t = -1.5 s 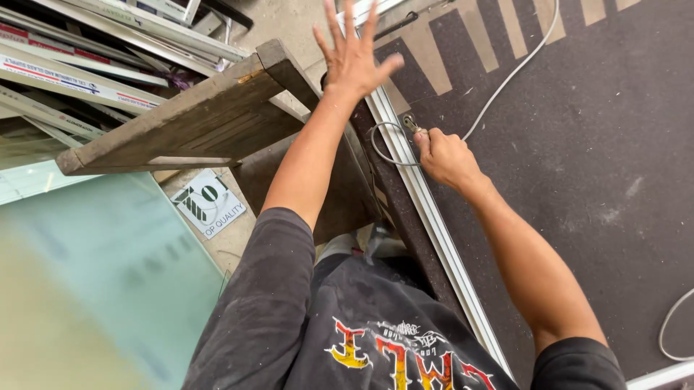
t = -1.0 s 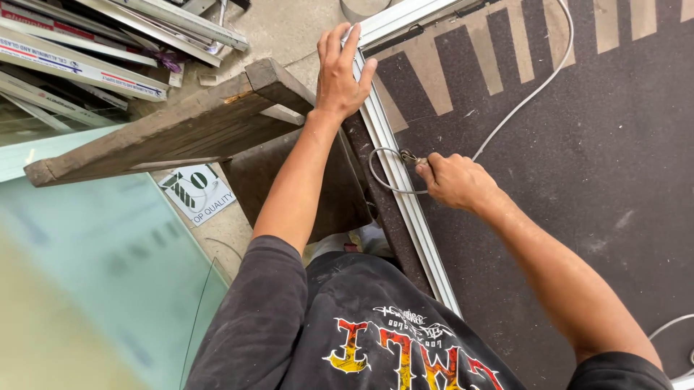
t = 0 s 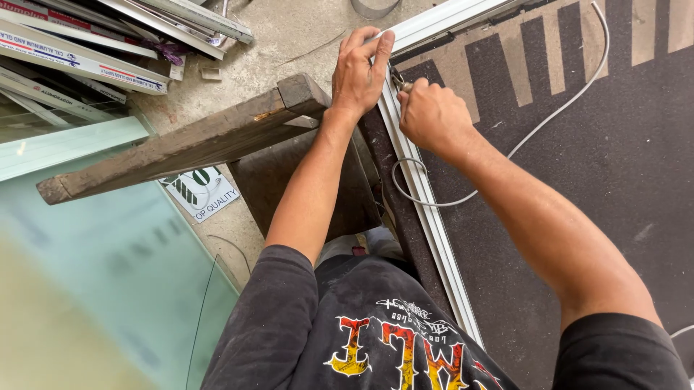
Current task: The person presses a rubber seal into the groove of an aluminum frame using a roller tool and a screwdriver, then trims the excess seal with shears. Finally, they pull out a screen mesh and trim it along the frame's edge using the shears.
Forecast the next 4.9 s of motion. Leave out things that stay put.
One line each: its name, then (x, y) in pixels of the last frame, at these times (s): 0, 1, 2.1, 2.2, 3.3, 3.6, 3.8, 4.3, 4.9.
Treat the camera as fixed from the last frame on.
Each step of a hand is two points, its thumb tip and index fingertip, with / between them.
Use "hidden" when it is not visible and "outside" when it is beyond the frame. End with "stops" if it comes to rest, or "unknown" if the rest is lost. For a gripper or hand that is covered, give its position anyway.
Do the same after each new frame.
wooden-handled roller tool: (407, 92) (518, 125) (441, 202) (442, 204) (425, 143) (423, 122) (421, 113) (413, 108) (409, 98)
gray rubber seal strip: (515, 149) (522, 146) (438, 61) (454, 51) (464, 46) (469, 40) (467, 39) (443, 47) (437, 59)
left hand: (391, 39)/(390, 56) (425, 207)/(429, 188) (405, 36)/(401, 37) (404, 29)/(400, 30) (393, 11)/(393, 7) (390, 4)/(394, 5) (392, 2)/outside (394, 2)/outside (378, 0)/outside
right hand: (401, 92)/(421, 106) (518, 179)/(520, 179) (458, 227)/(465, 236) (458, 227)/(465, 237) (427, 148)/(443, 156) (419, 122)/(437, 131) (421, 119)/(438, 124) (416, 113)/(433, 120) (409, 97)/(428, 103)

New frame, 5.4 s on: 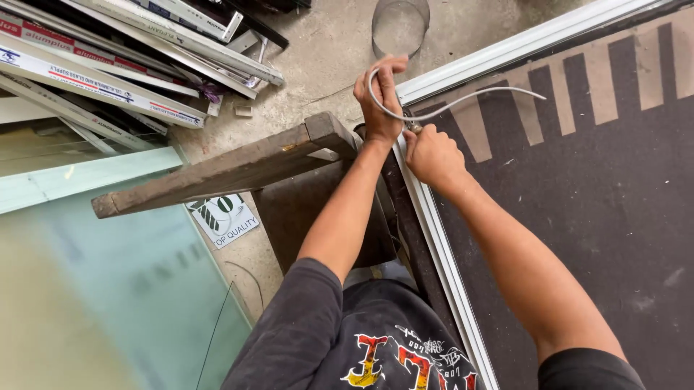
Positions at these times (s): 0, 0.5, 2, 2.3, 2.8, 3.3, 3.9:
wooden-handled roller tool: (418, 131) (411, 118) outside outside stops
gray rubber seal strip: (434, 114) (396, 233) outside (480, 389) stops
left hand: (385, 69)/(405, 72) (407, 211)/(408, 228) outside outside outside outside outside
right hand: (409, 133)/(427, 140) (403, 115)/(422, 119) outside outside outside outside outside

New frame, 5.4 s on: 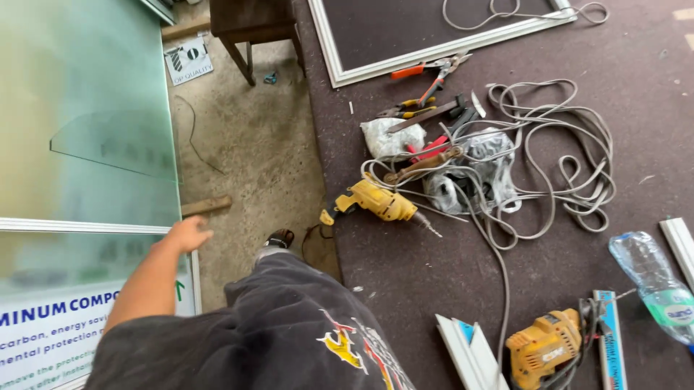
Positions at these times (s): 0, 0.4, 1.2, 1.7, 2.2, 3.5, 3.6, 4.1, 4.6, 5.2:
white aluminum screen frame: (423, 22) (423, 22) (423, 22) (423, 22) (423, 22) (423, 22) outside outside (398, 44) (424, 57)
yellow and black screwdriver: hidden (407, 385) (331, 158) (334, 149) (331, 154) (354, 166) (371, 171) (390, 205) (400, 220) (384, 170)
left hand: (215, 235)/(207, 225) (265, 198)/(279, 186) (38, 55)/(66, 47) (288, 133)/(316, 129) (297, 149)/(317, 139) (299, 117)/(312, 111) (301, 97)/(310, 91) (295, 66)/(310, 63) (329, 95)/(340, 86) outside
right hand: (585, 372)/(585, 362) (403, 385)/(410, 378) (321, 158)/(337, 161) (330, 147)/(336, 154) (330, 152)/(333, 160) (340, 165)/(348, 181) (351, 166)/(361, 183) (375, 206)/(384, 219) (387, 206)/(393, 220) (378, 162)/(376, 173)

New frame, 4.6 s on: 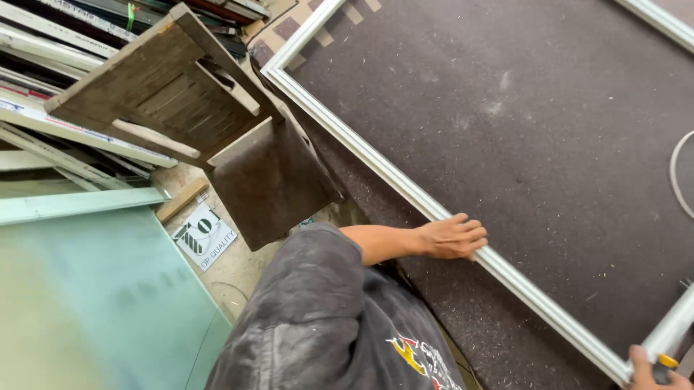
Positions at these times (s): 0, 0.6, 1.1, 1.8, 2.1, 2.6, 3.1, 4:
white aluminum screen frame: (510, 141) (540, 128) (551, 116) (607, 122) (608, 135) (551, 168) stops
yellow and black screwdriver: (665, 363) (587, 300) (602, 281) (618, 260) (623, 242) (479, 231) (470, 222) (477, 218)
left hand: (471, 259)/(477, 240) (337, 127)/(324, 119) (287, 87)/(279, 71) (348, 72)/(329, 57) (408, 160)/(387, 155) (416, 231)/(430, 221) (422, 230)/(433, 221) (425, 230)/(436, 222)
right hand: (626, 345)/(637, 352) (571, 293)/(568, 300) (585, 263)/(578, 264) (592, 240)/(587, 242) (591, 236)/(583, 238) (463, 241)/(464, 227) (463, 230)/(455, 223) (472, 236)/(468, 228)

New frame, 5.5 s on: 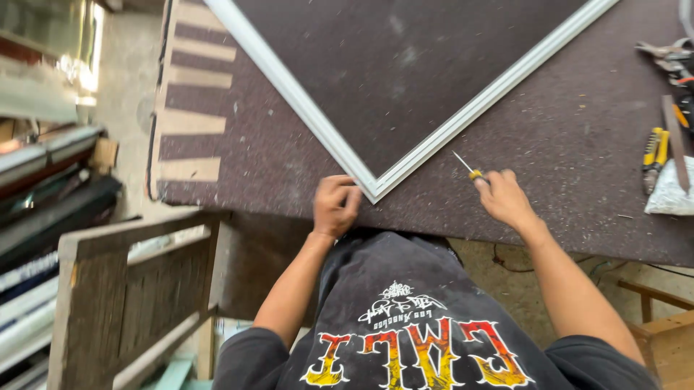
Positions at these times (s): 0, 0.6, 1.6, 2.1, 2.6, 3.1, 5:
white aluminum screen frame: (396, 54) outside (435, 28) (395, 54) (402, 6) outside (354, 69)
yellow and black screwdriver: (476, 175) outside stops
orange-handled shears: (672, 60) (672, 60) (672, 60) (672, 60) (672, 60) (672, 60) outside
left hand: (355, 187)/(353, 186) (266, 92)/(242, 98) (388, 194)/(385, 189) (385, 259)/(388, 237) (319, 199)/(314, 197) (350, 168)/(344, 163) unknown
right hand: (478, 181)/(484, 180) (401, 172)/(405, 163) (523, 145)/(509, 165) (555, 96)/(561, 120) outside (504, 192)/(492, 197) outside

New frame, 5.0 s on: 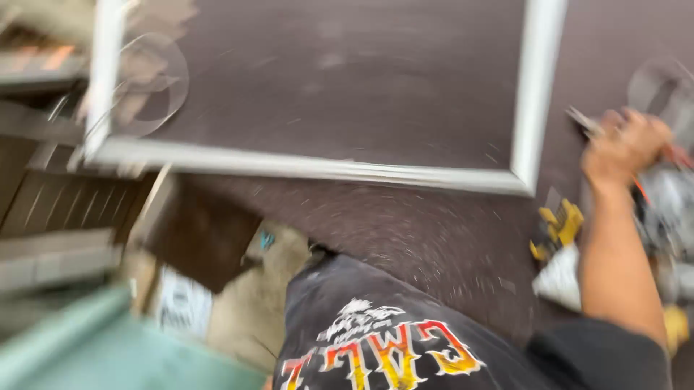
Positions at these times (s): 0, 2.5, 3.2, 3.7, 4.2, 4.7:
looped gray rubber seal strip: (141, 87) (141, 87) (174, 183) (177, 188) (174, 184) (180, 176)
orange-handled shears: (623, 139) (452, 222) (211, 243) (184, 250) (180, 253) (200, 250)
right hand: (615, 129)/(621, 127) (455, 266)/(461, 239) (231, 252)/(236, 249) (197, 251)/(197, 253) (196, 254)/(195, 259) (205, 260)/(213, 258)

